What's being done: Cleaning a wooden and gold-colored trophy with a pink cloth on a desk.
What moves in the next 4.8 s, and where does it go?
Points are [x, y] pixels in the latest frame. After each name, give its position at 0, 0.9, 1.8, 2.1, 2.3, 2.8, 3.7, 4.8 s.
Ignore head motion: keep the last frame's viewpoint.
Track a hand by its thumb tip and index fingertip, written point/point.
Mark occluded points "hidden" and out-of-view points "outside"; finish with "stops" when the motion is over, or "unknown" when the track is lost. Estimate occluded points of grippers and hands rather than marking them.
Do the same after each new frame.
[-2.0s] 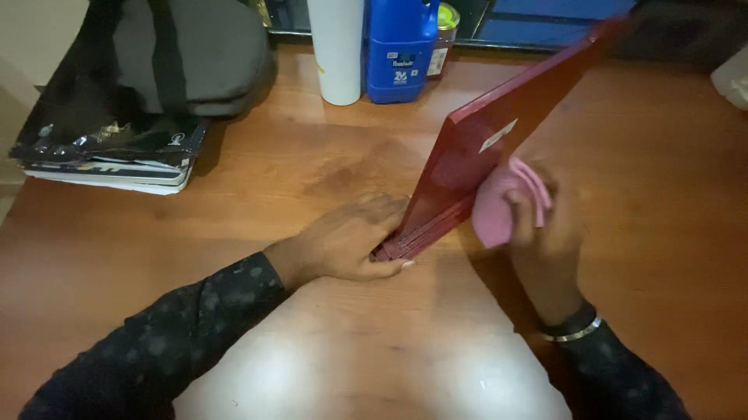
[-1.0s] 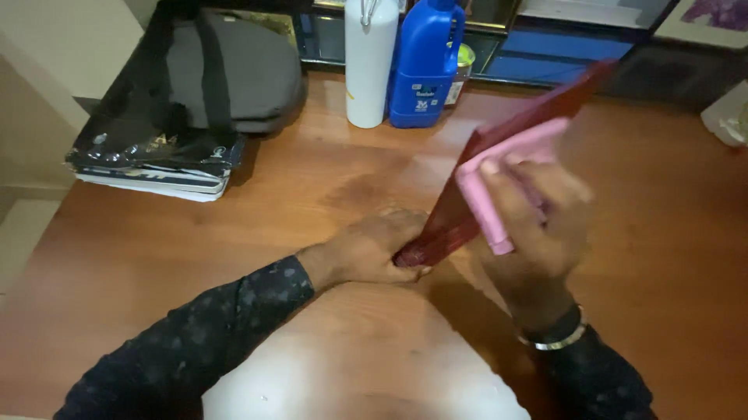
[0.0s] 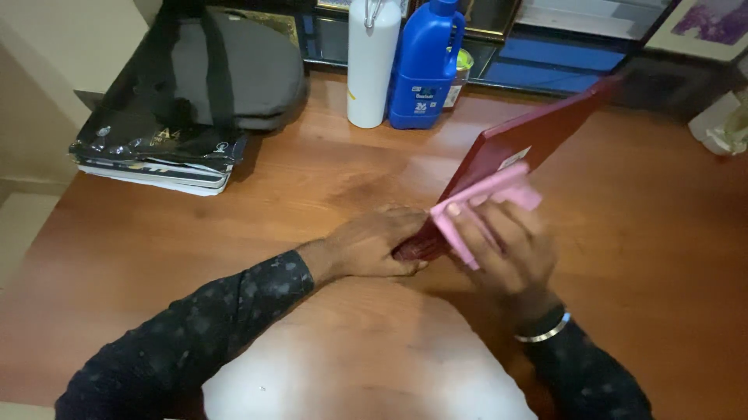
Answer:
red wooden trophy with gold face: [497, 161] [491, 151] [502, 154] [514, 148] [507, 141] [503, 142] [497, 162] [504, 157]
pink cloth: [482, 204] [485, 193] [485, 201] [491, 195] [486, 188] [442, 216] [588, 167] [424, 242]
left hand: [420, 269]/[434, 225] [412, 254]/[427, 219] [419, 254]/[439, 212] [418, 260]/[434, 212] [422, 260]/[435, 217] [424, 260]/[434, 225] [417, 252]/[425, 226] [413, 251]/[431, 230]
right hand: [451, 229]/[455, 209] [467, 218]/[464, 201] [455, 225]/[454, 208] [451, 224]/[461, 196] [447, 217]/[459, 188] [428, 241]/[427, 211] [573, 169]/[603, 144] [423, 262]/[422, 231]

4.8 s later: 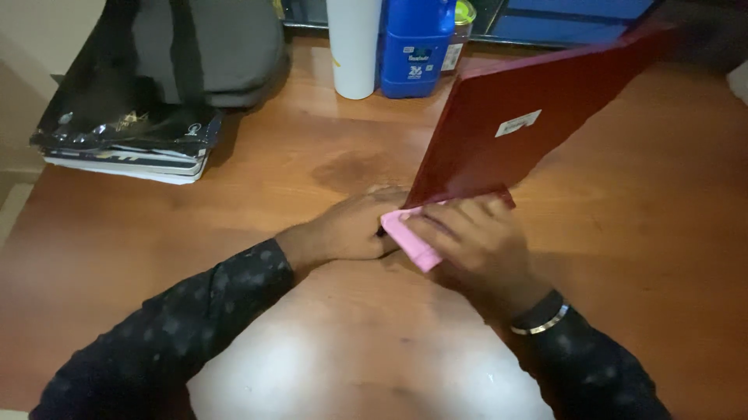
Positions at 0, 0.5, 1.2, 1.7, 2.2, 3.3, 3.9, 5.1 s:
red wooden trophy with gold face: [505, 131] [492, 117] stops
pink cloth: [415, 231] [453, 212] [460, 209] [452, 206] [430, 232] [474, 207] [479, 198] [428, 223]
left hand: [406, 239]/[425, 215] [412, 236]/[410, 218] [413, 231]/[423, 206] [411, 227]/[418, 202] [401, 233]/[425, 198] [404, 236]/[418, 200] [405, 236]/[419, 198] [404, 237]/[425, 197]
right hand: [414, 252]/[412, 218] [446, 205]/[470, 185] [453, 211]/[455, 199] [445, 203]/[452, 184] [424, 246]/[405, 223] [449, 207]/[456, 192] [473, 187]/[470, 178] [418, 222]/[416, 210]

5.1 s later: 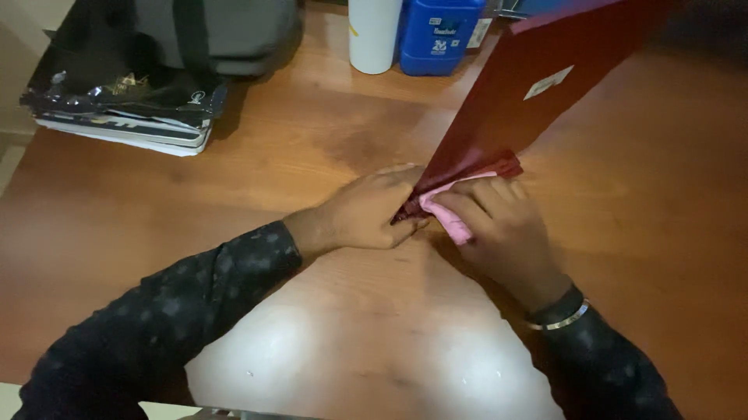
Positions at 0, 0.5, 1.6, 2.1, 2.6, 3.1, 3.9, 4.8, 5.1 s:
red wooden trophy with gold face: [524, 98] [514, 94] [512, 109] [512, 107] [515, 109] [512, 108] [520, 110] [521, 113] [527, 110]
pink cloth: [446, 210] [507, 172] [474, 201] [480, 194] [474, 207] [480, 202] [453, 225] [477, 207] [462, 230]
left hand: [419, 224]/[444, 182] [434, 217]/[435, 183] [430, 240]/[441, 176] [428, 236]/[440, 178] [405, 226]/[442, 178] [408, 229]/[441, 180] [410, 229]/[444, 173] [429, 254]/[444, 177] [433, 251]/[447, 176]
right hand: [436, 209]/[435, 196] [500, 176]/[499, 157] [466, 210]/[450, 204] [473, 199]/[459, 200] [470, 208]/[453, 195] [474, 211]/[458, 196] [446, 246]/[441, 228] [470, 220]/[459, 205] [450, 241]/[440, 220]

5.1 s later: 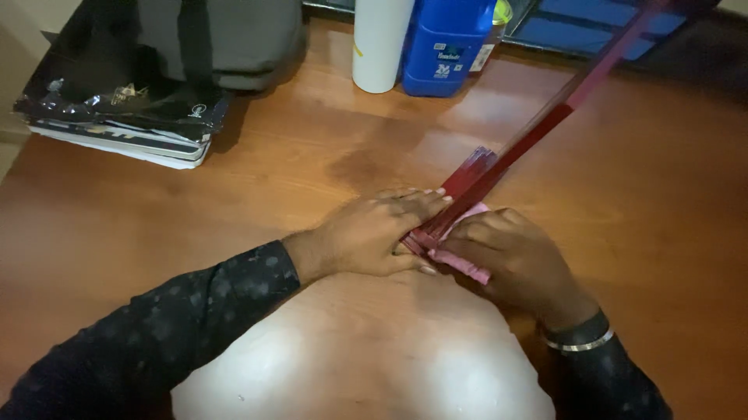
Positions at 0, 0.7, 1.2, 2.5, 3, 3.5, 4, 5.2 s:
red wooden trophy with gold face: [526, 138] [514, 137] [510, 135] [517, 126] [520, 124] [520, 123] [517, 121] [520, 130]
pink cloth: [459, 254] [494, 218] [507, 210] [502, 220] [505, 218] [499, 220] [489, 222] [444, 258]
left hand: [430, 273]/[445, 199] [421, 257]/[440, 190] [428, 264]/[440, 206] [419, 253]/[427, 190] [419, 249]/[425, 189] [419, 251]/[425, 188] [421, 249]/[428, 195] [419, 249]/[426, 196]
right hand: [447, 264]/[438, 244] [484, 231]/[464, 218] [490, 221]/[481, 210] [491, 217]/[506, 209] [493, 206]/[499, 199] [490, 208]/[494, 201] [483, 215]/[482, 205] [428, 268]/[424, 237]

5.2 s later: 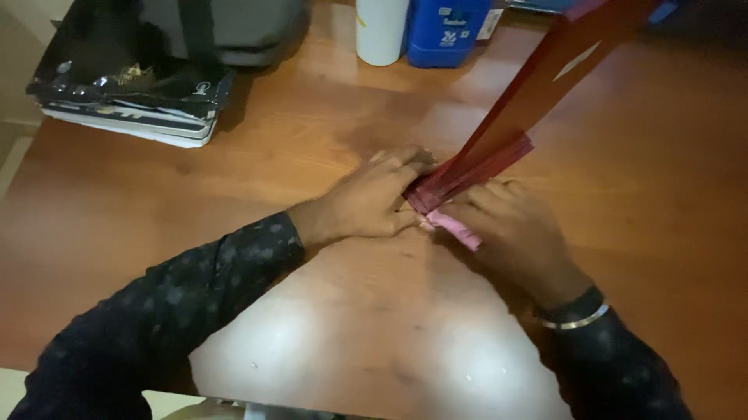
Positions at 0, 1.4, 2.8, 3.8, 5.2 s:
red wooden trophy with gold face: [532, 93] [500, 95] [462, 75] [461, 73] [520, 92]
pink cloth: [453, 228] [496, 208] [464, 215] [480, 201] [531, 173]
left hand: [428, 221]/[434, 168] [432, 223]/[430, 164] [431, 210]/[407, 164] [424, 165]/[367, 78] [430, 196]/[416, 188]
right hand: [438, 238]/[433, 207] [482, 212]/[471, 189] [448, 234]/[444, 213] [471, 223]/[458, 204] [514, 163]/[528, 162]

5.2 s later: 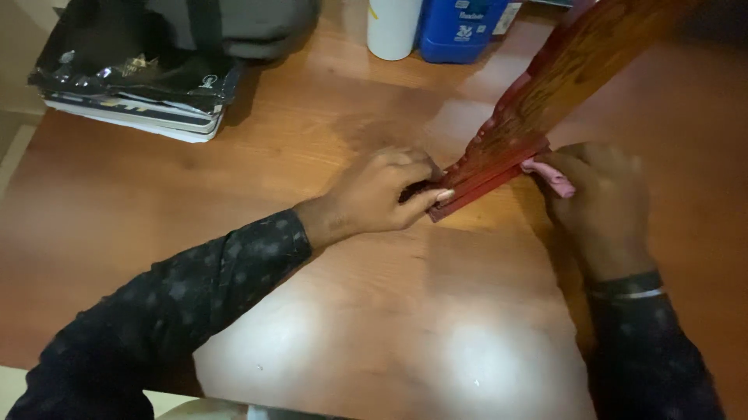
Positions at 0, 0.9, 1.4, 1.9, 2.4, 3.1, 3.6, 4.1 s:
pink cloth: [549, 176] [466, 208] [473, 207] [466, 212] [492, 198] stops
left hand: [445, 197]/[430, 188] [446, 218]/[446, 163] [442, 222]/[448, 173] [439, 219]/[447, 173] [444, 221]/[448, 173] [444, 243]/[443, 211] [446, 240]/[446, 201] [446, 240]/[448, 201]
right hand: [532, 166]/[546, 166] [450, 235]/[451, 204] [465, 207]/[465, 194] [457, 234]/[445, 207] [479, 195]/[476, 185] stops

